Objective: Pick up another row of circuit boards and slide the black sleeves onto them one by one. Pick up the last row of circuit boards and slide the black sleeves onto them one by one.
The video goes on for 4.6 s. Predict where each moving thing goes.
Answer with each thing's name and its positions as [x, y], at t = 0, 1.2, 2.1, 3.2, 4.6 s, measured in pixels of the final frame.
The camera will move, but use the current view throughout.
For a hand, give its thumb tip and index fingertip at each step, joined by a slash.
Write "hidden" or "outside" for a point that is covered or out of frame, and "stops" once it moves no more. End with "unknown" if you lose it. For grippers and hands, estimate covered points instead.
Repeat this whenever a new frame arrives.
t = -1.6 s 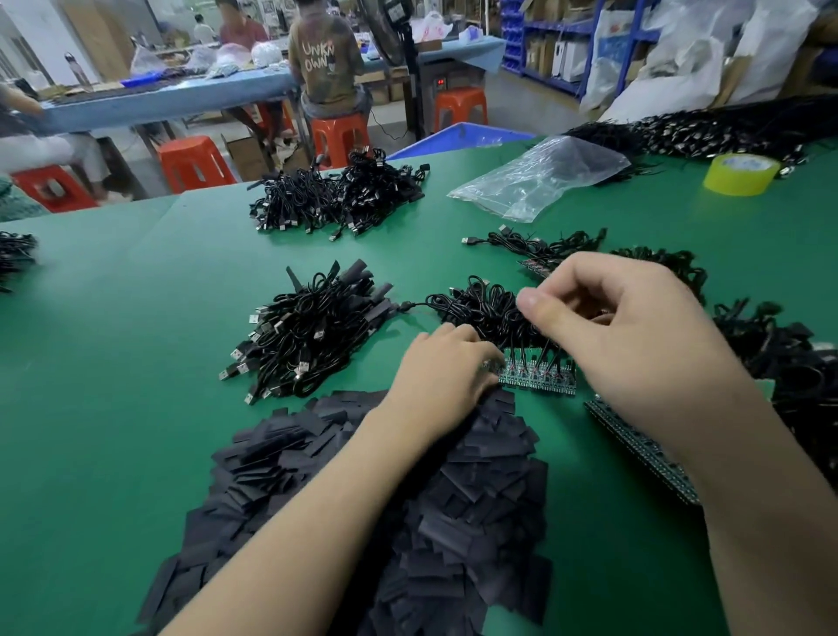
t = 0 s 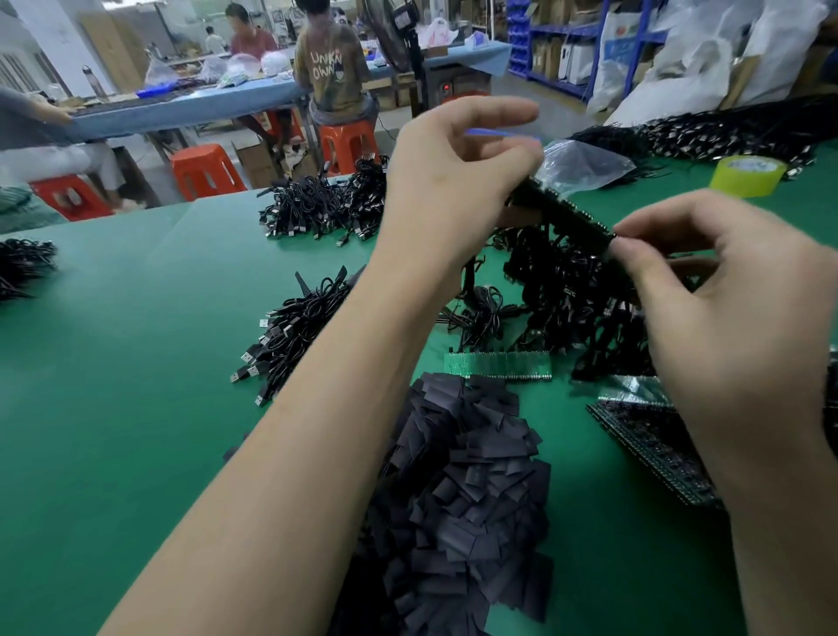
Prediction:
row of circuit boards with black cables: [566, 223] [339, 261] [432, 381] hidden [482, 438]
left hand: [525, 164]/[528, 130] [462, 322]/[444, 291] [355, 370]/[357, 409] unknown

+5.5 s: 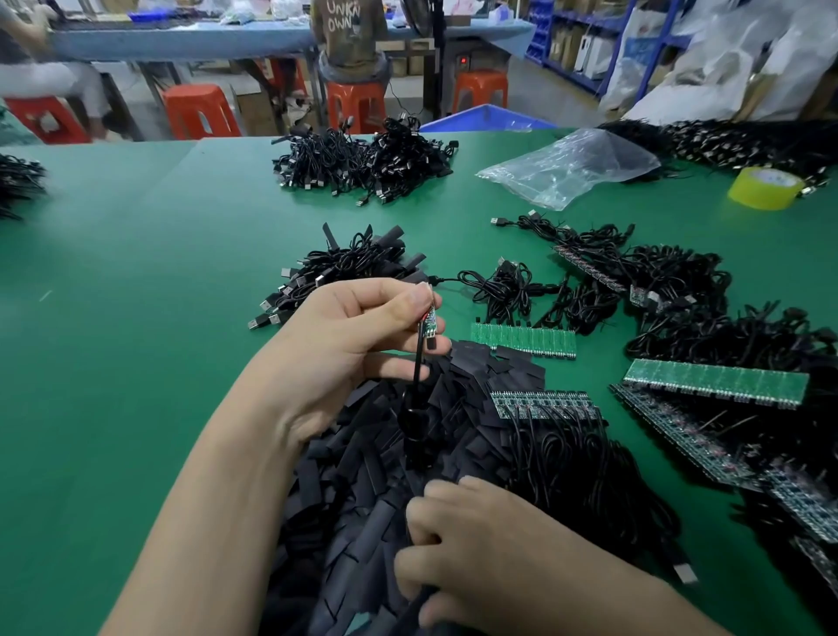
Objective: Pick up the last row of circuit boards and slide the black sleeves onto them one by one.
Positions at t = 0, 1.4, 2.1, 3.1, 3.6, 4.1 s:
small circuit board with black cable: [428, 323] [419, 333] [413, 305] [475, 231] [484, 247] [480, 284]
black sleeve: hidden [495, 237] [442, 291] [432, 268] [419, 293] [418, 284]
left hand: [434, 294]/[445, 309] [435, 295]/[430, 319] [438, 269]/[440, 276] [420, 275]/[432, 224] [422, 305]/[416, 271] [419, 308]/[417, 275]
right hand: [427, 635]/[425, 612] [484, 255]/[480, 263] [436, 336]/[422, 313] [461, 271]/[462, 311] [514, 231]/[488, 312] [509, 275]/[537, 339]

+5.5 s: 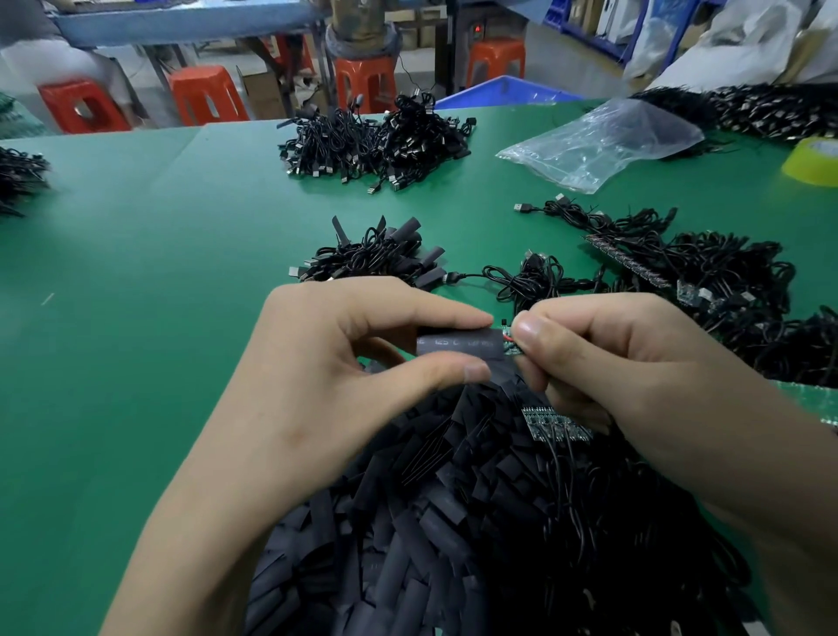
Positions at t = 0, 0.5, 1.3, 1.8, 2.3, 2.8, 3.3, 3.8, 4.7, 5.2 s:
row of circuit boards with black cables: [563, 426] [563, 426] [563, 426] [563, 426] [563, 426] [563, 426] [563, 426] [579, 428] [662, 470] [676, 480]
small circuit board with black cable: [498, 344] [501, 336] [507, 340] [498, 326] [510, 292] [522, 254] [469, 251] hidden hidden hidden
black sleeve: [460, 345] [459, 333] [477, 339] [485, 310] [491, 284] [509, 243] [470, 240] hidden hidden hidden
left hand: [486, 370]/[494, 324] [493, 345]/[498, 305] [506, 342]/[510, 263] unknown
right hand: [521, 317]/[538, 398] [523, 330]/[518, 404] [523, 339]/[516, 406] [529, 330]/[517, 371] [545, 301]/[529, 345] [547, 282]/[533, 313] [605, 261]/[583, 254] [556, 428]/[558, 395] [588, 442]/[602, 446] [592, 441]/[605, 455]

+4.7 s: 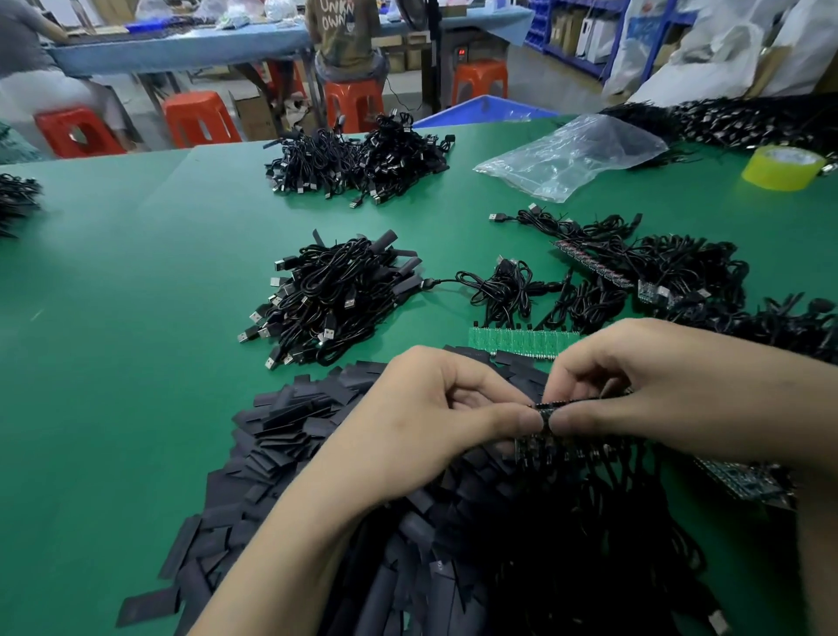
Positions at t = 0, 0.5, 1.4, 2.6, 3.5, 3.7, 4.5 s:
row of circuit boards with black cables: [589, 439] [590, 441] [609, 435] [554, 412] stops
small circuit board with black cable: [534, 433] [534, 427] [489, 367] [477, 304] [459, 303] [457, 291] [476, 306]
black sleeve: hidden hidden hidden hidden [432, 332] [423, 316] [419, 314]
left hand: [536, 419]/[532, 420] [556, 436]/[541, 411] [512, 376]/[501, 342] [412, 434]/[397, 431] [455, 356]/[448, 312] [452, 330]/[446, 282] [428, 325]/[424, 287]
right hand: [536, 424]/[548, 426] [532, 419]/[544, 431] [572, 436]/[548, 427] [508, 279]/[491, 318] [458, 328]/[455, 346] [456, 299]/[448, 323] [500, 288]/[504, 355]

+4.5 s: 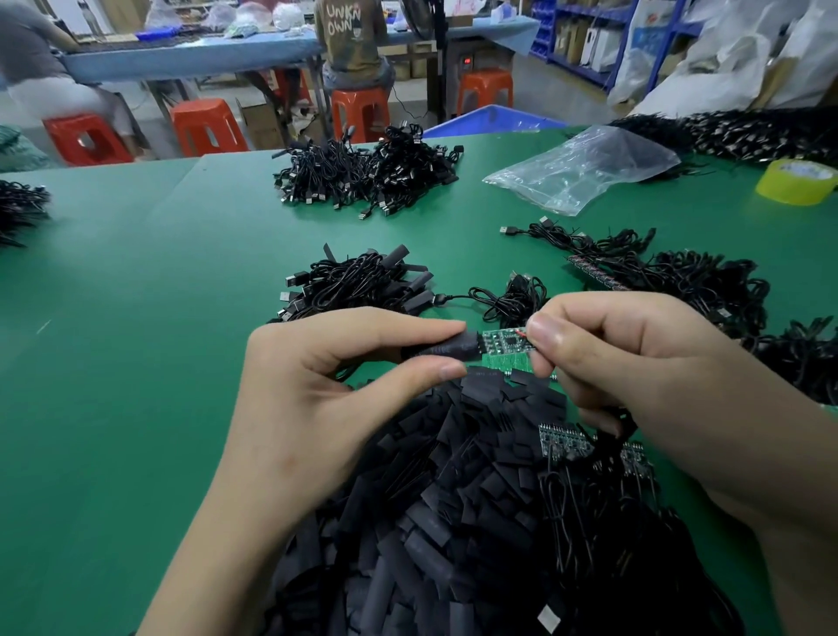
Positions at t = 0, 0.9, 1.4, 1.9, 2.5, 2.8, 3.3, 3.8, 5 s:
small circuit board with black cable: [507, 341] [500, 354] [487, 363] [493, 350] [481, 347] [480, 357] [483, 318] [506, 264] [388, 250]
black sleeve: [445, 348] [453, 360] [458, 369] [453, 356] [454, 353] [460, 360] [471, 308] [494, 251] [391, 238]
left hand: [454, 359]/[451, 319] [466, 374]/[464, 337] [476, 378]/[490, 341] [466, 360]/[465, 330] [461, 351]/[458, 324] [474, 365]/[470, 337] [425, 298]/[462, 358] [556, 397]/[559, 370] [574, 450]/[551, 412]
right hand: [533, 324]/[536, 393] [508, 336]/[515, 387] [496, 349]/[486, 396] [501, 343]/[505, 380] [506, 342]/[504, 371] [498, 347]/[504, 382] [510, 321]/[506, 355] [538, 286]/[525, 319] [570, 439]/[568, 411]

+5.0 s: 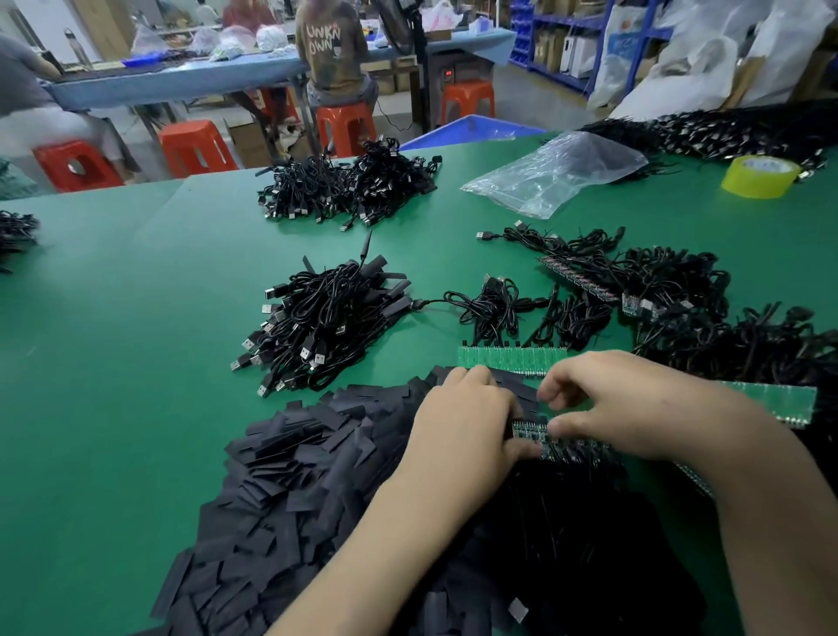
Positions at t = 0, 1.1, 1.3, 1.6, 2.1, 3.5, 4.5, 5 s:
row of circuit boards with black cables: [566, 443] [578, 451] [565, 422] [477, 417] stops
small circuit board with black cable: [521, 437] [517, 448] [459, 378] [409, 327] [461, 278] [440, 305] [430, 282] [427, 341]
black sleeve: hidden hidden hidden hidden hidden [379, 379] [386, 355] [368, 338]
left hand: [543, 441]/[522, 406] [527, 448]/[528, 424] [465, 373]/[465, 349] [406, 327]/[393, 313] [448, 418]/[418, 419] [391, 393]/[386, 371] [398, 358]/[398, 328] [381, 336]/[388, 317]
right hand: [537, 431]/[536, 404] [541, 462]/[542, 456] [526, 454]/[493, 400] [407, 370]/[411, 400] [475, 303]/[471, 364] [454, 311]/[452, 389] [430, 308]/[416, 358] [448, 341]/[510, 415]

